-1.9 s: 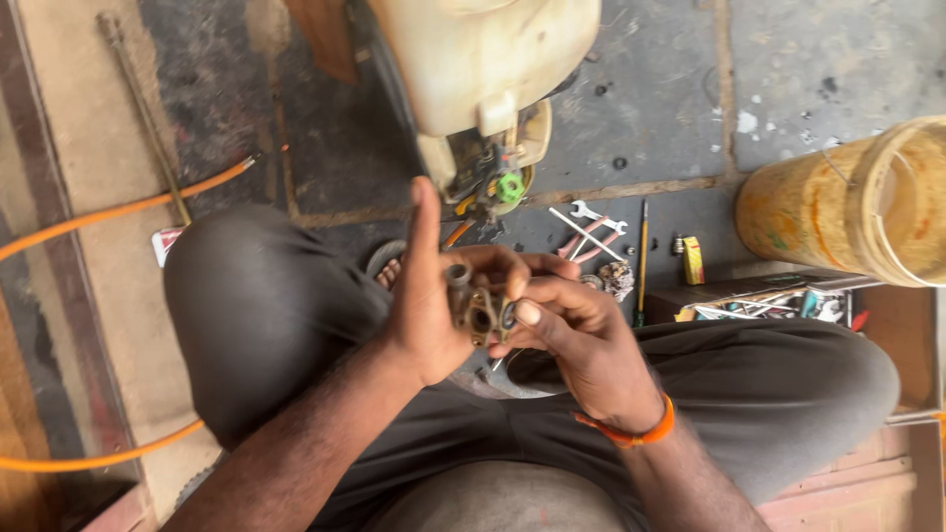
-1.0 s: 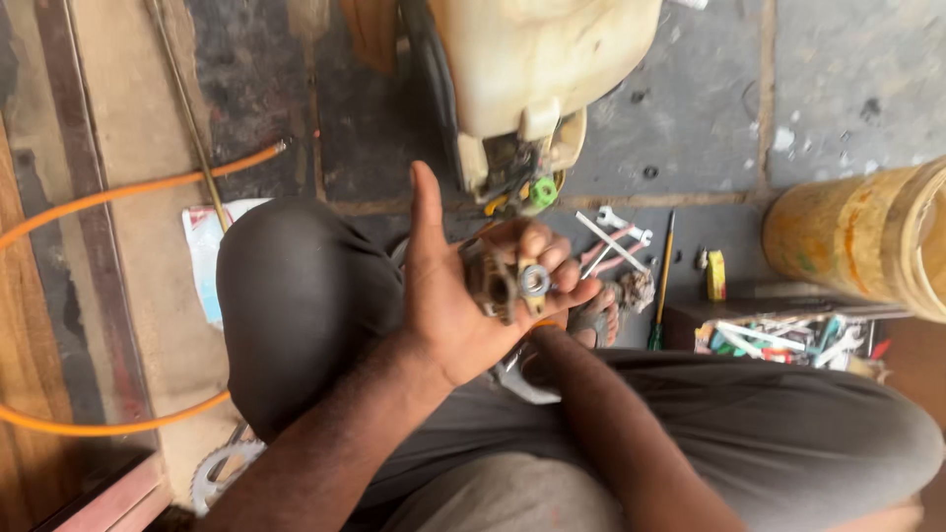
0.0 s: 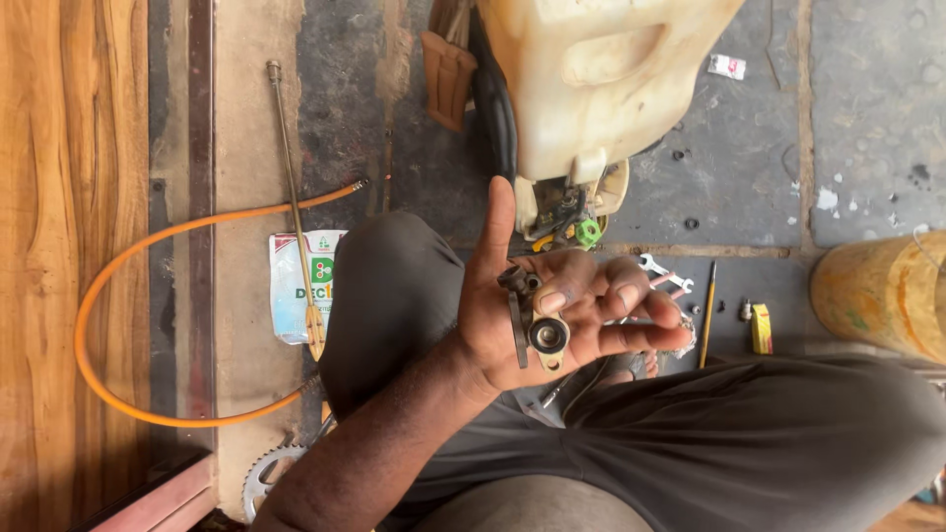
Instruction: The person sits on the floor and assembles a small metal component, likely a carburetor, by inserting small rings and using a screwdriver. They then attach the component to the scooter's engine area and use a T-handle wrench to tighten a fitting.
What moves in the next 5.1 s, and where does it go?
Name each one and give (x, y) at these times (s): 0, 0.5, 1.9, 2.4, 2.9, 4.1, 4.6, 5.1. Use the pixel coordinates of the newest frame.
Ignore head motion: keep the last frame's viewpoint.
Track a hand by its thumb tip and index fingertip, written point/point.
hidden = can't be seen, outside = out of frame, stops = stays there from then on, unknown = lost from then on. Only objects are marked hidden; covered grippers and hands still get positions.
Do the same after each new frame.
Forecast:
small brass pump body: (532, 316) (528, 368) (556, 354) (573, 366) (573, 353) (576, 357) stops
small green-handled screwdriver: hidden (582, 402) (642, 375) (648, 394) (658, 389) (656, 378) (658, 379) (668, 383)
left hand: (489, 186)/(521, 321) (437, 240)/(545, 391) (481, 242)/(584, 357) (525, 260)/(606, 371) (517, 254)/(601, 357) (524, 267)/(612, 351) (524, 265)/(610, 356) (527, 267)/(608, 364)

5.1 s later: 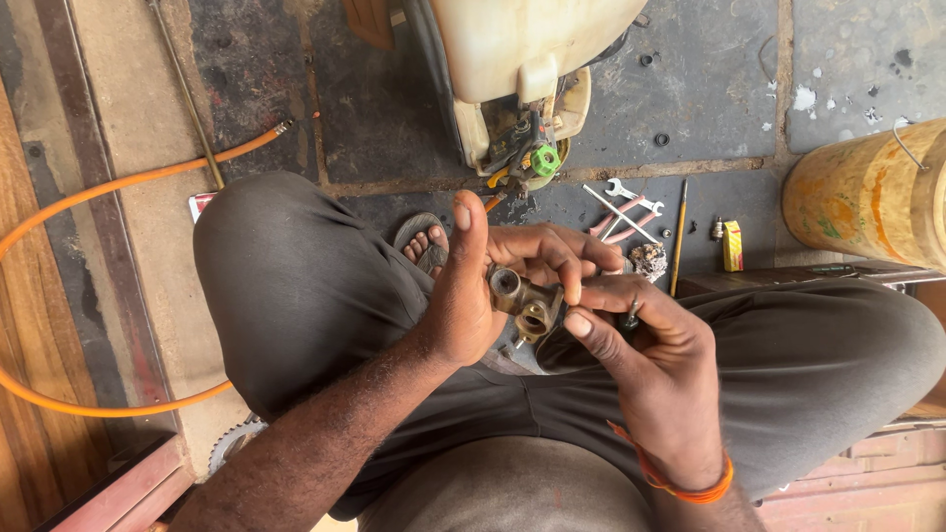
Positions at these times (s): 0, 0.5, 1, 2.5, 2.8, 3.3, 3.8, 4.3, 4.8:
small brass pump body: (526, 303) (529, 315) (529, 321) (512, 265) (490, 241) (498, 256) (501, 259) (510, 273) (510, 277)
small green-handled screwdriver: (633, 316) (614, 303) (602, 313) (579, 308) (608, 271) (551, 279) (555, 283) (554, 291) (556, 300)
left hand: (459, 198)/(565, 303) (511, 236)/(565, 310) (516, 217)/(569, 333) (430, 155)/(526, 240) (403, 149)/(504, 214) (423, 148)/(519, 221) (428, 154)/(523, 227) (488, 167)/(532, 244) (470, 165)/(531, 240)
right hand: (573, 322)/(572, 299) (564, 333)/(569, 314) (577, 336)/(575, 325) (572, 278)/(537, 258) (623, 282)/(612, 275) (558, 296)/(564, 288) (562, 300)/(563, 290) (560, 307)/(560, 295) (564, 315)/(561, 302)

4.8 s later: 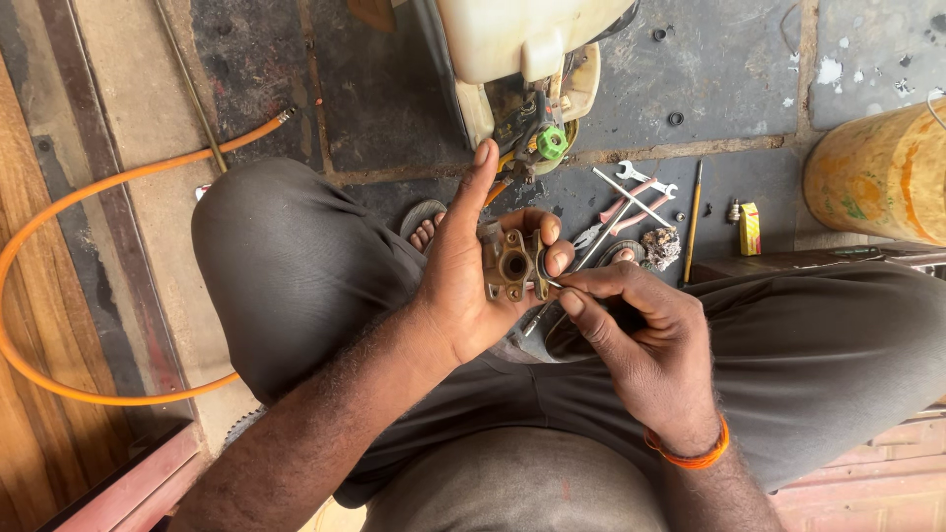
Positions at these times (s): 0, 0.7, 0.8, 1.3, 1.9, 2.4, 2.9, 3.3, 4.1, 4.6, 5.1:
small brass pump body: (514, 265) (518, 269) (517, 272) (530, 275) (535, 279) (537, 285) (536, 294) (541, 297) (536, 280) (510, 244) (489, 247)
small green-handled screwdriver: (562, 287) (560, 290) (564, 294) (585, 316) (590, 314) (582, 316) (593, 292) (594, 296) (586, 316) (573, 301) (559, 285)
left hand: (471, 148)/(536, 226) (479, 151)/(549, 243) (473, 145)/(548, 235) (484, 157)/(556, 260) (488, 160)/(568, 268) (493, 160)/(566, 271) (505, 181)/(580, 279) (502, 171)/(569, 283) (481, 162)/(565, 261) (420, 153)/(528, 226) (366, 153)/(513, 224)
right hand: (570, 302)/(567, 290) (572, 298)/(577, 300) (593, 293)/(586, 299) (580, 292)/(557, 252) (591, 294)/(571, 262) (583, 289)/(563, 268) (573, 297)/(553, 271) (585, 297)/(561, 270) (577, 291)/(561, 269) (656, 226)/(618, 250) (553, 233)/(559, 231)

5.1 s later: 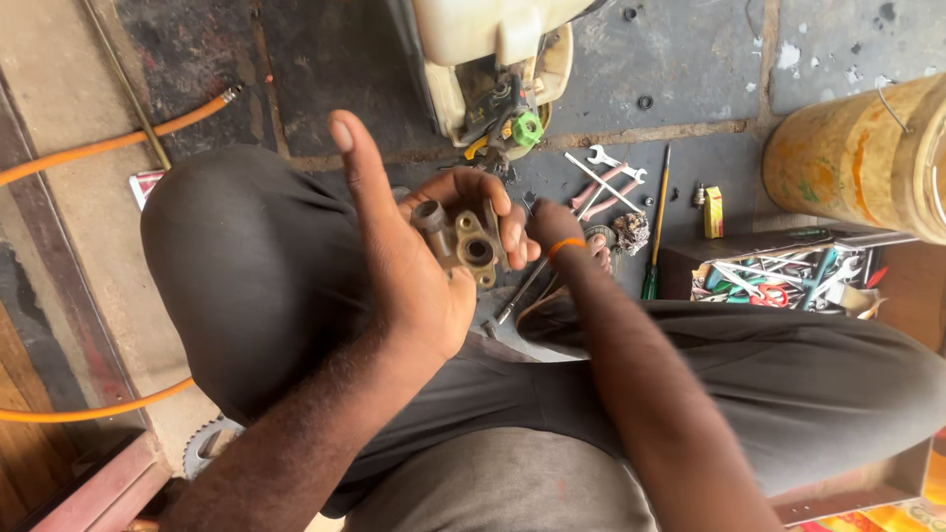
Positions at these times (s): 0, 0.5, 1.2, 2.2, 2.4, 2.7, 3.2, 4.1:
small brass pump body: (461, 244) (467, 253) (488, 269) (520, 236) (507, 232) (515, 229) (515, 234) (492, 210)
small green-handled screwdriver: (518, 272) (498, 256) stops
small black ring: hidden hidden hidden (633, 197) (568, 235) (539, 239) (531, 247) (507, 211)
left hand: (320, 142)/(486, 218) (351, 156)/(500, 227) (397, 167)/(517, 246) (447, 155)/(536, 215) (436, 162)/(526, 211) (449, 165)/(528, 207) (464, 173)/(529, 219) (429, 162)/(501, 193)
right hand: (520, 216)/(525, 213) (548, 227)/(554, 223) (636, 210)/(645, 208) (667, 191)/(624, 172) (576, 259)/(578, 226) (541, 264)/(554, 233) (536, 270)/(542, 237) (498, 275)/(521, 215)

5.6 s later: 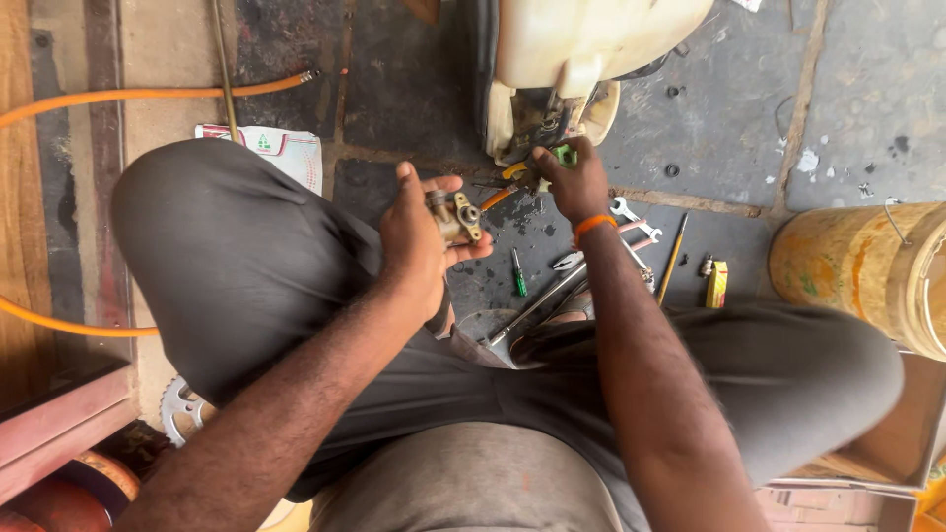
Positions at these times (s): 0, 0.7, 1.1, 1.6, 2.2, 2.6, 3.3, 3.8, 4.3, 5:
small brass pump body: (454, 217) (491, 246) (507, 213) (510, 213) (498, 179) (496, 185) (502, 183) (499, 184) (499, 178) (493, 172)
T-handle socket wrench: (550, 291) (550, 291) (550, 291) (550, 291) (550, 291) (550, 287) (577, 61) hidden hidden hidden
valve assembly with green knob and short orange hose: (534, 176) (508, 164) (532, 188) (532, 192) (518, 179) (517, 183) (520, 175) (519, 170) stops
left hand: (407, 177)/(463, 196) (462, 198)/(508, 224) (477, 157)/(524, 185) (475, 149)/(515, 176) (463, 127)/(505, 166) (466, 132)/(505, 165) (471, 125)/(512, 159) (470, 124)/(514, 155) (473, 116)/(509, 147) (466, 116)/(503, 148)
right hand: (534, 150)/(561, 145) (549, 127)/(538, 135) (575, 151)/(555, 164) (573, 162)/(546, 172) (606, 241)/(606, 242) (577, 313)/(568, 295) (708, 137)/(717, 127) (673, 118)/(697, 109) (658, 113)/(654, 97) (653, 101)/(646, 78)

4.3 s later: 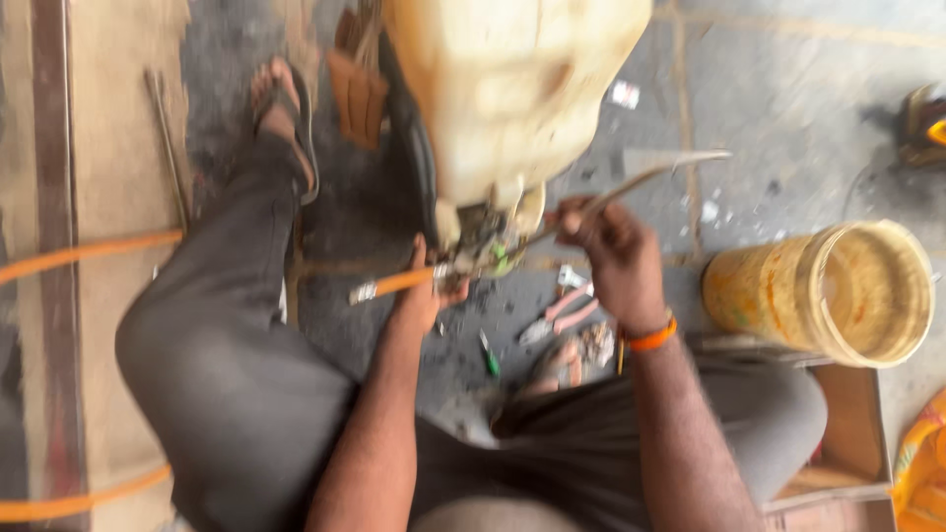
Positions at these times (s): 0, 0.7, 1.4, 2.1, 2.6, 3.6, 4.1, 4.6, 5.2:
T-handle socket wrench: (591, 208) (471, 246) (549, 214) (565, 214) (530, 227) (624, 223) (583, 205) (585, 195) (573, 190)
right hand: (569, 220)/(563, 206) (562, 214)/(553, 196) (574, 215)/(566, 195) (567, 224)/(563, 208) (578, 219)/(573, 192) (636, 185)/(633, 197) (641, 181)/(635, 190) (626, 178)/(623, 184) (612, 181)/(603, 179)

